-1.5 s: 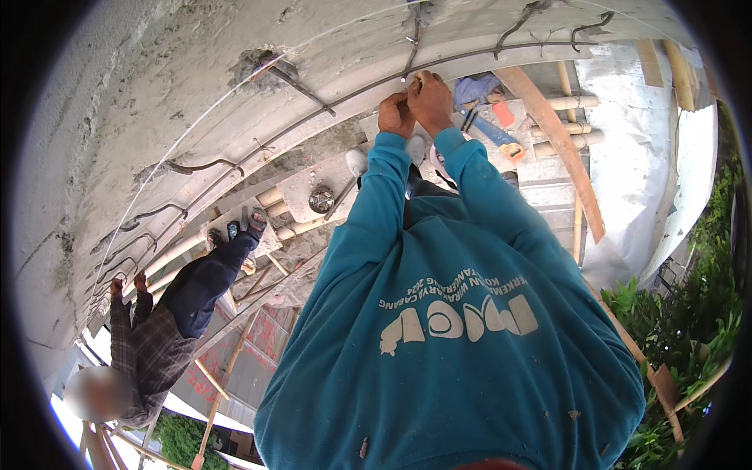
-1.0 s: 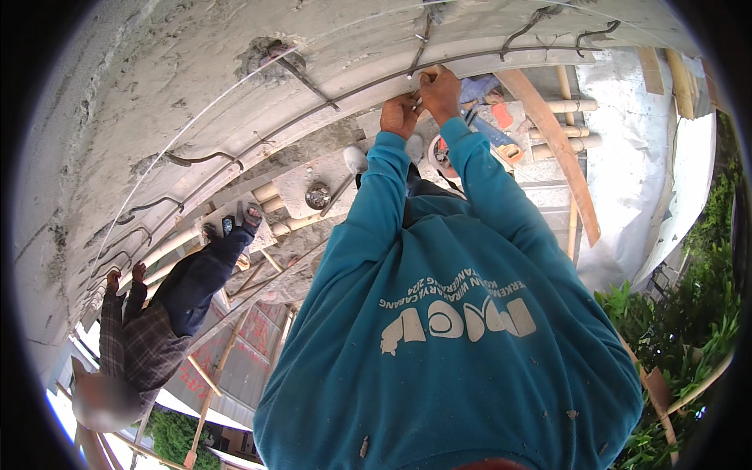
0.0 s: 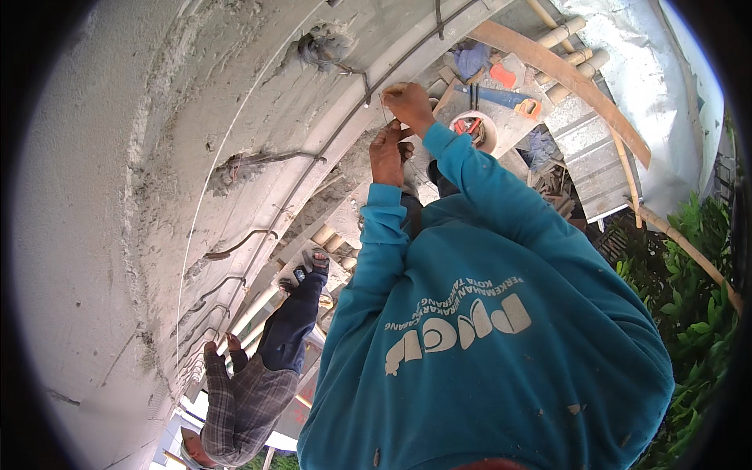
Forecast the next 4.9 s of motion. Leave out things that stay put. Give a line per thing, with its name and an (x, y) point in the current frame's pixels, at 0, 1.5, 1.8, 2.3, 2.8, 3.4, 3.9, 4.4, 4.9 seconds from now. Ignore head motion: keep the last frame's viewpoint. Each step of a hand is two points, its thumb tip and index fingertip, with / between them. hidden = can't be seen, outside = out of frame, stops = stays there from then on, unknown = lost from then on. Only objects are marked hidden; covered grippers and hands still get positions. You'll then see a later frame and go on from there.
thin metal tie wire: (384, 114) (358, 117) (346, 124) (369, 125) hidden hidden hidden hidden hidden
left hand: (392, 123)/(400, 121) (376, 142)/(375, 140) (374, 141)/(375, 138) (382, 126)/(382, 127) (399, 119)/(398, 124) (398, 117)/(391, 125) (379, 122)/(376, 127) (371, 127)/(360, 120) (361, 121)/(353, 110)
right hand: (387, 100)/(388, 93) (363, 89)/(356, 88) (365, 83)/(359, 83) (377, 83)/(369, 81) (393, 77)/(389, 73) (395, 67)/(390, 65) (399, 64)/(394, 62) (399, 61)/(392, 58) (375, 83)/(369, 78)

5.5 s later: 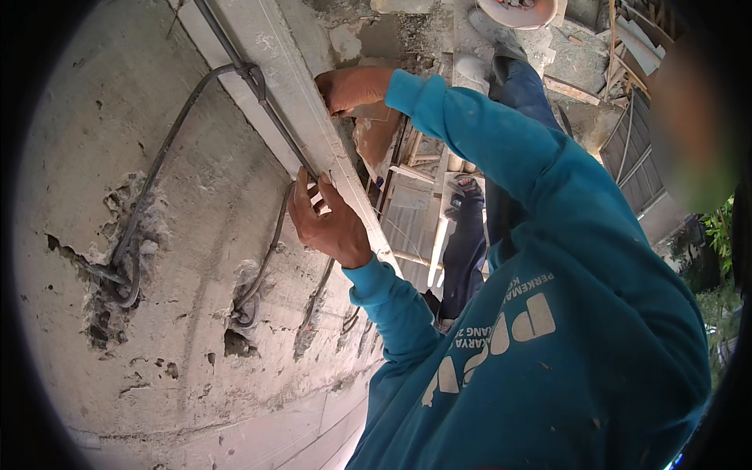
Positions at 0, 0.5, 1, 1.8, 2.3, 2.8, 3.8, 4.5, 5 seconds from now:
left hand: (322, 181)/(302, 172) (344, 179)/(293, 187) (335, 168)/(283, 222) (333, 180)/(287, 232) (334, 213)/(293, 249) (333, 197)/(287, 238) (337, 158)/(291, 174) (311, 171)/(283, 169) (303, 151)/(295, 150)
right hand: (324, 121)/(323, 116) (299, 141)/(288, 142) (289, 145)/(282, 150) (285, 167)/(285, 164) (282, 162)/(279, 164) (284, 158)/(278, 161) (285, 128)/(273, 134) (289, 101)/(268, 98) (324, 84)/(303, 72)

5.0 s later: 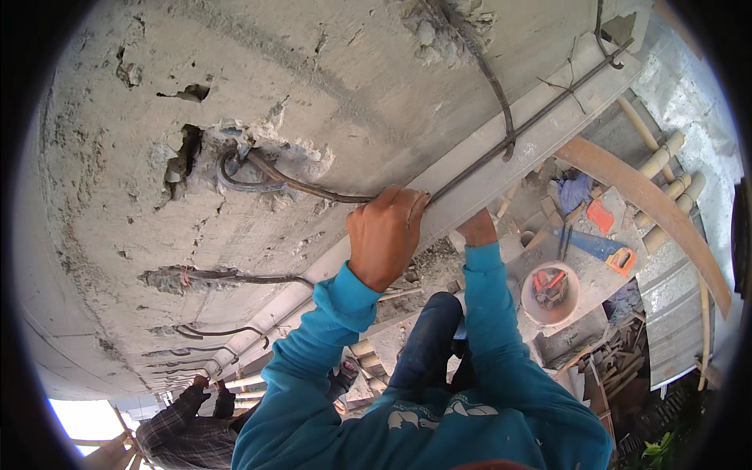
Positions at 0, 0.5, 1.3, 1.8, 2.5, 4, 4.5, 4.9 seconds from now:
thin metal tie wire: (415, 207) (407, 227) hidden hidden hidden hidden hidden (468, 204)
left hand: (421, 204)/(416, 197) (412, 215)/(408, 217) (435, 277)/(417, 263) (431, 245)/(445, 236) (430, 234)/(447, 221) (432, 231)/(452, 216) (437, 223)/(458, 205) (446, 238)/(471, 226)
right hand: (439, 200)/(442, 178) (463, 237)/(462, 224) (460, 188)/(460, 189) (460, 184)/(462, 182) (467, 189)/(468, 184) (457, 185)/(458, 182) (454, 172)/(456, 179) (457, 171)/(458, 175)

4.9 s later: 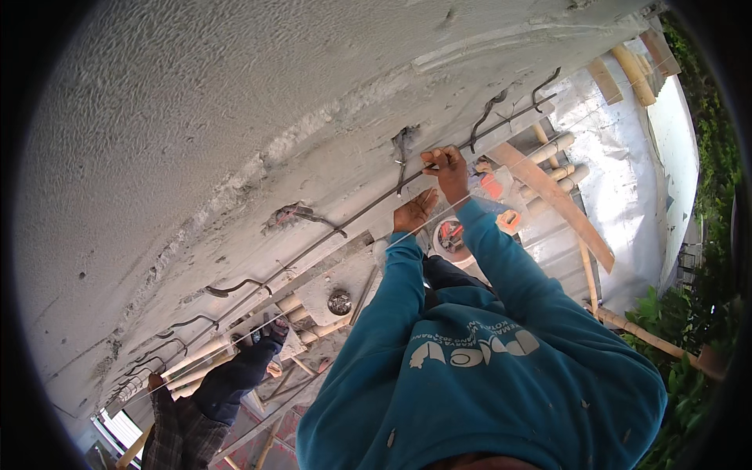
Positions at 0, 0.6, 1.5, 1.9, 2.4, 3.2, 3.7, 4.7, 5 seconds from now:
thin metal tie wire: (430, 172) (419, 170) (419, 184) (418, 183) (417, 180) (419, 172) (411, 173) (432, 175) (438, 176)
left hand: (405, 193)/(422, 186) (417, 190)/(420, 191) (418, 171)/(414, 171) (420, 163)/(419, 162) (425, 207)/(415, 209) (412, 185)/(416, 184) (411, 185)/(406, 189) (438, 162)/(426, 166) (422, 183)/(421, 195)
right hand: (436, 152)/(435, 154) (429, 149)/(427, 153) (419, 187)/(421, 181) (406, 198)/(408, 188) (433, 169)/(426, 160) (429, 161)/(430, 156) (427, 162)/(428, 160) (405, 200)/(403, 191) (451, 166)/(449, 156)

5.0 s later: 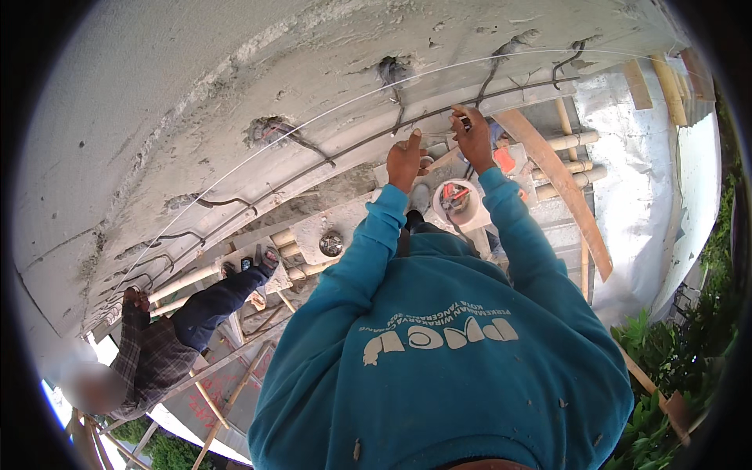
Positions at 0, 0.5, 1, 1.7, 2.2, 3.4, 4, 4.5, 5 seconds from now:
thin metal tie wire: (439, 127) (430, 119) (430, 119) (430, 119) (421, 123) stops
left hand: (419, 130)/(419, 143) (416, 125)/(424, 127) (445, 117)/(435, 125) (417, 116)/(423, 122) (407, 130)/(406, 141) (376, 189)/(381, 194) (356, 211)/(358, 213) (360, 220)/(359, 220) (356, 228)/(346, 222)
right hand: (453, 119)/(453, 110) (444, 114)/(446, 111) (430, 142)/(432, 136) (438, 127)/(437, 127) (429, 124)/(433, 123) (431, 124)/(426, 129) (444, 277)/(447, 276) (454, 260)/(450, 261) (475, 194)/(477, 195)

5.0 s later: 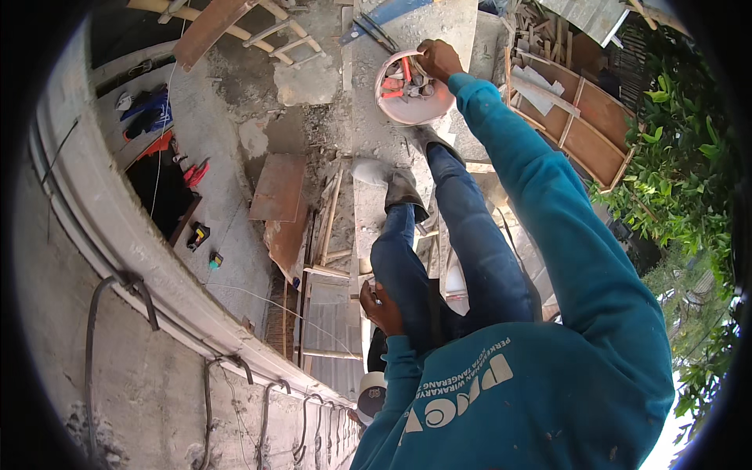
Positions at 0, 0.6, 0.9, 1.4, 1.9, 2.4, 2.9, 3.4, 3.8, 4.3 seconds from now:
thin metal tie wire: (226, 370) (226, 370) (226, 370) (226, 370) (226, 370) (226, 370) (214, 303) (214, 295) (216, 300) (218, 310)
dark steel pincers: (376, 32) (376, 32) (376, 21) (446, 45) (410, 363) (340, 400) (215, 460) (214, 431) (213, 400) (187, 335)
left hand: (377, 286)/(366, 283) (365, 281)/(354, 283) (363, 279)/(352, 279) (382, 260)/(369, 255) (349, 269)/(370, 256) (283, 319)/(290, 264) (222, 263)/(225, 221) (221, 253)/(228, 212) (221, 258)/(227, 213) (223, 267)/(229, 218)
right hand: (415, 58)/(419, 52) (379, 34)/(380, 30) (384, 35)/(392, 26) (436, 53)/(443, 41) (411, 325)/(396, 313) (369, 362)/(361, 324) (182, 454)/(147, 426) (182, 398)/(166, 396) (180, 378)/(146, 363) (126, 266)/(115, 272)

